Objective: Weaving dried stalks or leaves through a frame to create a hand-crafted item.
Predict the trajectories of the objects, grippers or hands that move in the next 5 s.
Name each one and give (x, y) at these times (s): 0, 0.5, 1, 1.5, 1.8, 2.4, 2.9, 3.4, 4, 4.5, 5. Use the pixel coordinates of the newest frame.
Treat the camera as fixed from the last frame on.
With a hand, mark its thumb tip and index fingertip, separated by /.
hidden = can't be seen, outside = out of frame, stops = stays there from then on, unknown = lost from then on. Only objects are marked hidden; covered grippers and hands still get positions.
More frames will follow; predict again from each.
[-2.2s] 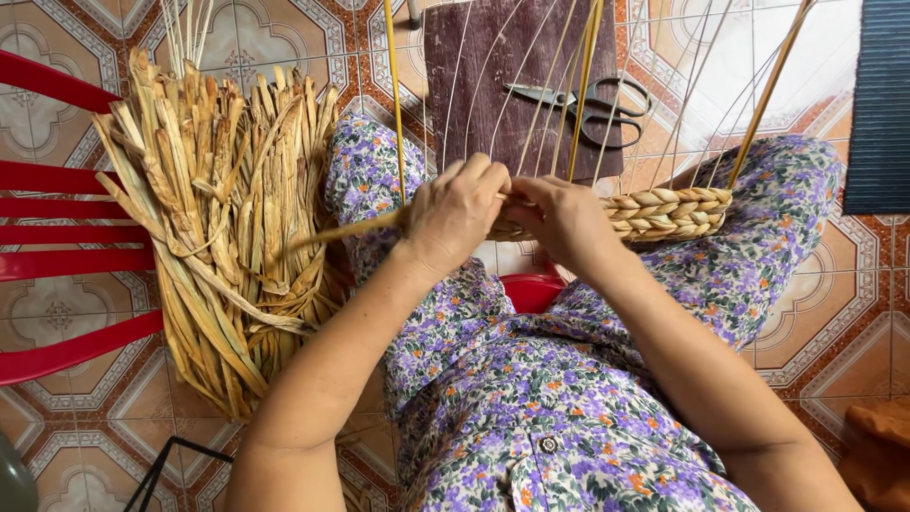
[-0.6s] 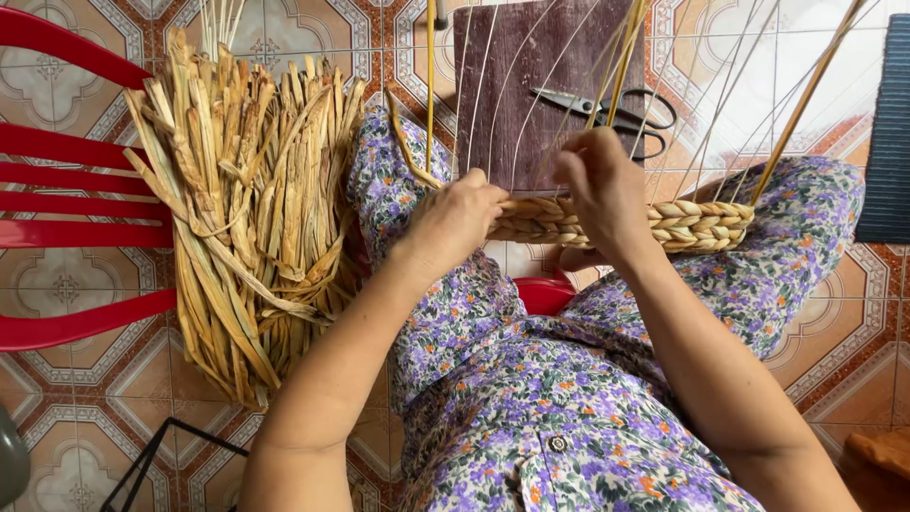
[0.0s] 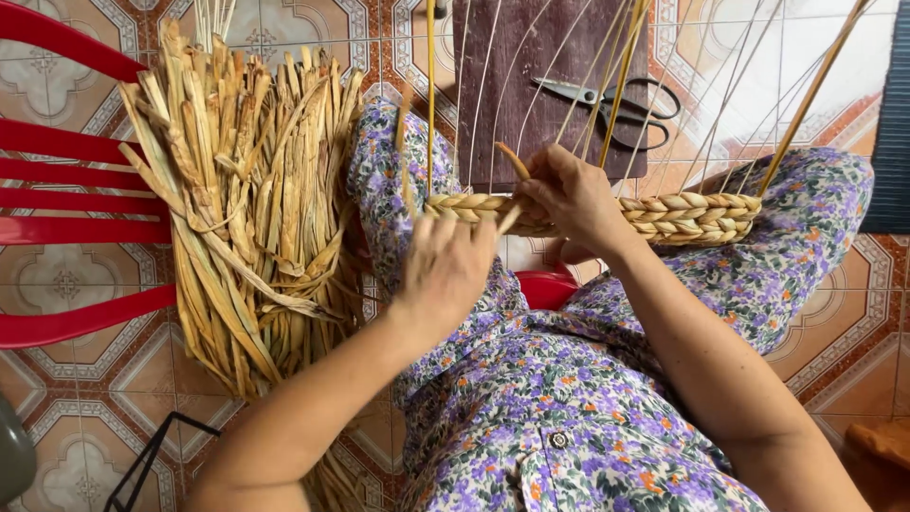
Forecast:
dried stalk: (409, 192) (488, 226) (486, 230) (444, 260) (444, 260) (444, 260) (444, 260) (444, 260) (506, 220) (429, 154) (488, 81)
dried stalk: hidden hidden hidden hidden (325, 75) (444, 122) (366, 210) (365, 221) (373, 208) (388, 221) (372, 191)
left hand: (489, 248)/(479, 240) (519, 157)/(525, 156) (483, 201)/(470, 196) (341, 138)/(329, 129) (327, 123)/(324, 121) (258, 159)/(267, 122) (505, 194)/(509, 164) (507, 196)/(506, 185) (505, 236)/(502, 185) (408, 156)/(394, 146) (481, 89)/(494, 107)
right hand: (525, 183)/(533, 173) (538, 177)/(537, 174) (512, 182)/(517, 176) (542, 190)/(537, 168) (566, 176)/(558, 158) (635, 92)/(631, 101) (544, 174)/(535, 163) (537, 208)/(544, 202) (523, 159)/(531, 158) (495, 191)/(497, 180) (519, 172)/(521, 172)

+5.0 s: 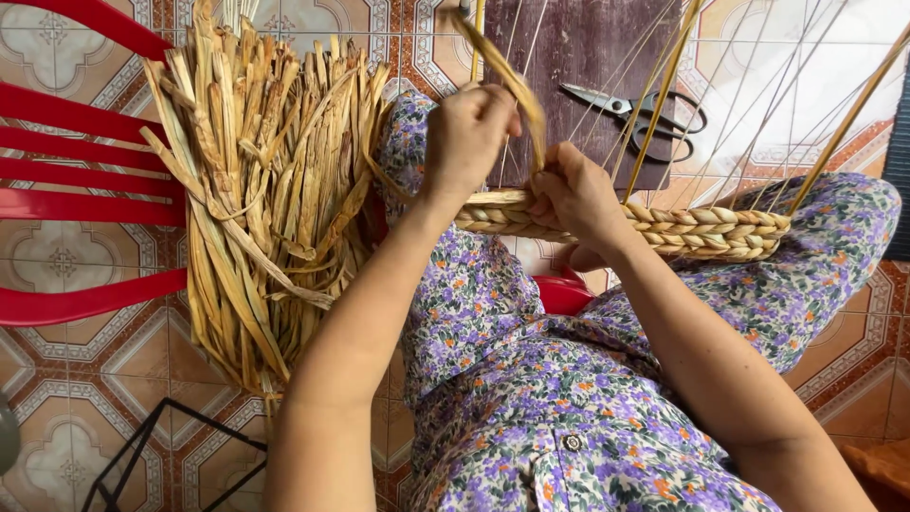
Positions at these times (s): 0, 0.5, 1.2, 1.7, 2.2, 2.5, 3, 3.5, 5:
dried stalk: (515, 82) (423, 120) (424, 126) (473, 195) (473, 195) (473, 195) (420, 227) (429, 177) (433, 199)
dried stalk: (391, 186) (391, 186) (387, 153) (500, 107) (437, 140) (458, 188) (433, 202) hidden hidden
left hand: (509, 90)/(519, 109) (476, 183)/(469, 160) (491, 185)/(486, 179) (488, 111)/(489, 134) (409, 123)/(445, 51) (479, 183)/(466, 101) (418, 212)/(399, 186) (441, 202)/(430, 180) (432, 205)/(442, 194)
right hand: (538, 176)/(539, 176) (523, 177)/(523, 170) (497, 198)/(502, 187) (512, 179)/(514, 176) (500, 175)/(497, 174) (494, 191)/(492, 178) (497, 174)/(504, 168) (478, 187)/(477, 177) (489, 154)/(485, 151)

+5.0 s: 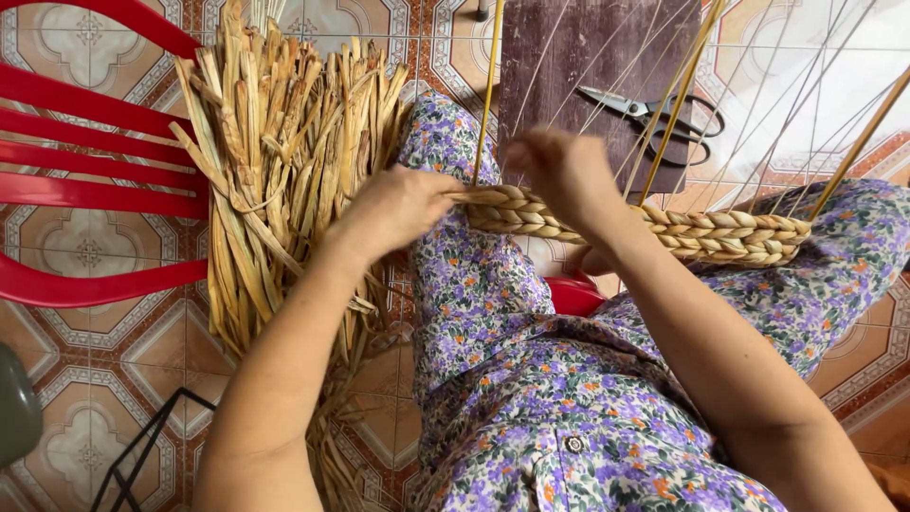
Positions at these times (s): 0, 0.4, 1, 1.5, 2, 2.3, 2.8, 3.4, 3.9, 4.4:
wire frame with woven band: (637, 230) (640, 228) (644, 227) (625, 227) (618, 228) (631, 215) (641, 208) (645, 214) stops
dried stalk: (458, 196) (466, 74) (472, 103) (438, 138) (467, 128) (477, 116) (424, 162) (398, 212) (461, 146) (496, 214)
dried stalk: hidden (452, 190) (443, 212) (443, 212) (443, 212) (443, 212) (443, 212) (443, 212) (499, 142) (558, 67)
left hand: (454, 202)/(463, 192) (453, 153)/(450, 145) (458, 152)/(457, 157) (457, 180)/(449, 170) (473, 188)/(452, 181) (480, 178)/(462, 178) (388, 149)/(403, 159) (478, 253)/(475, 245) (466, 166)/(464, 176) (478, 158)/(483, 163)
right hand: (513, 153)/(508, 151) (497, 168)/(506, 152) (497, 155)/(492, 151) (467, 170)/(466, 147) (836, 126)/(822, 117) (889, 108)/(872, 96) (889, 94)/outside (430, 163)/(451, 154) (451, 156)/(453, 147) (503, 139)/(501, 133)

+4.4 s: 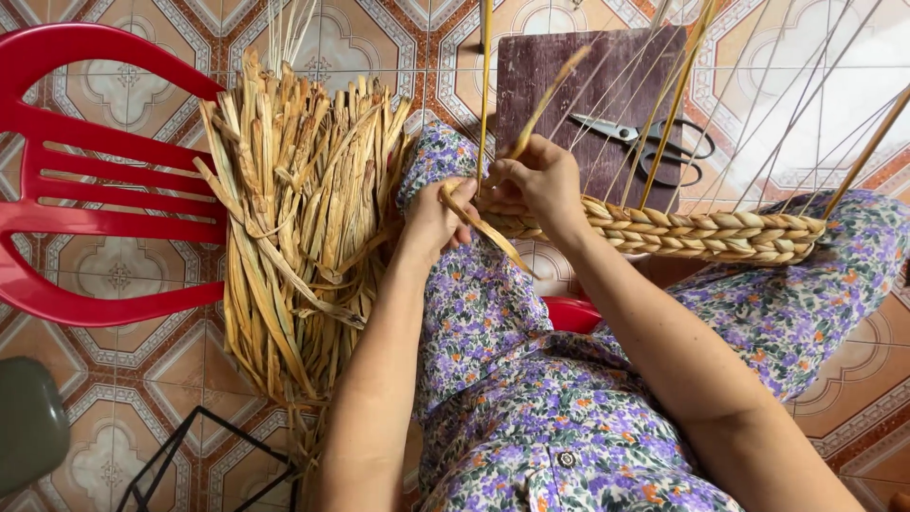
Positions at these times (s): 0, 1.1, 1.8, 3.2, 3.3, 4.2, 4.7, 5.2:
dried stalk: (491, 235) (527, 273) (527, 273) (527, 273) (527, 273) (562, 185) (532, 139) (574, 266)
dried stalk: (547, 97) (590, 171) (690, 189) (645, 171) (540, 200) (566, 231) (581, 249) (569, 211)
left hand: (475, 182)/(481, 186) (483, 185)/(489, 181) (510, 189)/(520, 186) (519, 197)/(533, 182) (529, 185)/(531, 190) (539, 198)/(535, 196) (521, 180)/(522, 178) (550, 187)/(553, 189)
right hand: (499, 164)/(497, 158) (527, 184)/(518, 174) (563, 199)/(572, 180) (562, 198)/(561, 171) (559, 206)/(567, 191) (573, 196)/(576, 187) (606, 157)/(593, 163) (583, 214)/(594, 201)

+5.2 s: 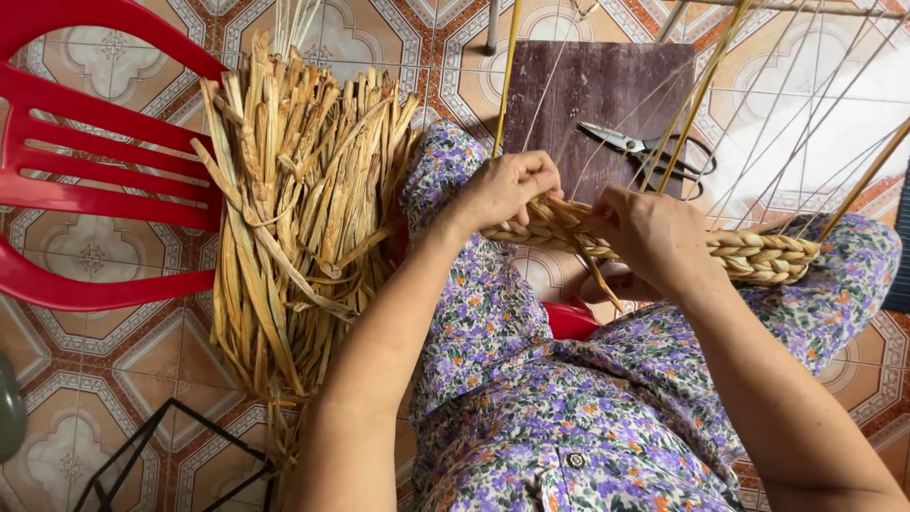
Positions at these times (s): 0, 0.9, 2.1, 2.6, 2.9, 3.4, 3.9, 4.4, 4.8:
dried stalk: (594, 270) (594, 270) (594, 270) (594, 270) (611, 282) (627, 176) hidden hidden hidden
long dried stalk: hidden (385, 248) (744, 304) (745, 296) (777, 310) (777, 310) (777, 310) (777, 310) (790, 293)
left hand: (558, 189)/(561, 191) (494, 188)/(497, 183) (545, 192)/(540, 186) (538, 224)/(554, 177) (549, 186)/(539, 179) (563, 194)/(556, 190) (565, 197)/(580, 192) (564, 177)/(555, 165) (584, 203)/(586, 200)
right hand: (589, 217)/(600, 206) (556, 206)/(553, 165) (585, 209)/(590, 201) (553, 198)/(558, 187) (560, 204)/(570, 196) (601, 195)/(604, 187) (585, 203)/(596, 182) (607, 234)/(621, 231) (626, 213)/(634, 208)

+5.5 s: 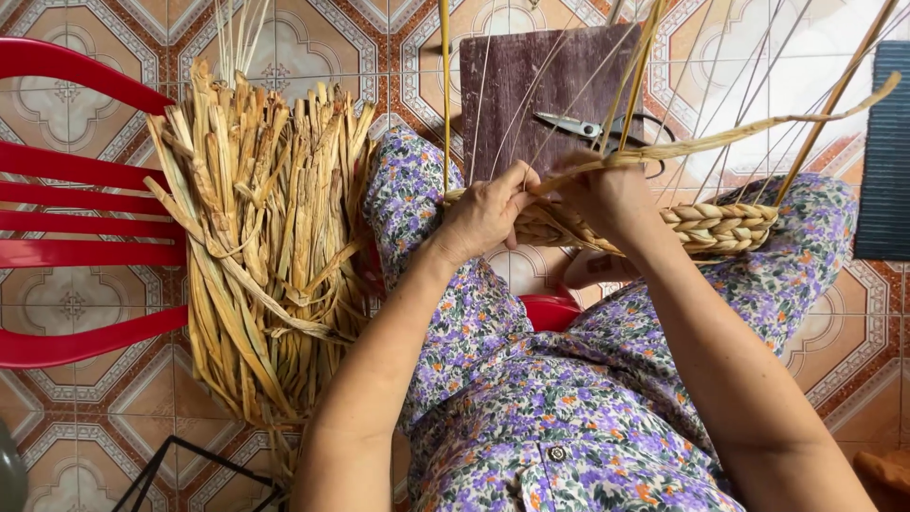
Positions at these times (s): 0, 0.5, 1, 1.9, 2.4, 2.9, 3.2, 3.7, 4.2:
long dried stalk: (711, 141) (737, 174) (751, 229) (759, 230) (702, 253) stops
dried stalk: hidden hidden hidden hidden hidden hidden hidden (357, 143) (437, 177)
left hand: (533, 194)/(533, 187) (541, 191)/(539, 189) (546, 172)/(548, 184) (563, 195)/(555, 183) (561, 187)/(574, 183) (564, 171)/(566, 160) (333, 141)/(330, 139) (338, 157)/(335, 161) (409, 186)/(408, 183)
right hand: (557, 174)/(564, 172) (611, 187)/(599, 188) (612, 215)/(615, 204) (591, 191)/(583, 179) (601, 181)/(597, 171) (611, 215)/(630, 209) (682, 219)/(690, 213) (592, 199)/(581, 188) (463, 174)/(455, 171)

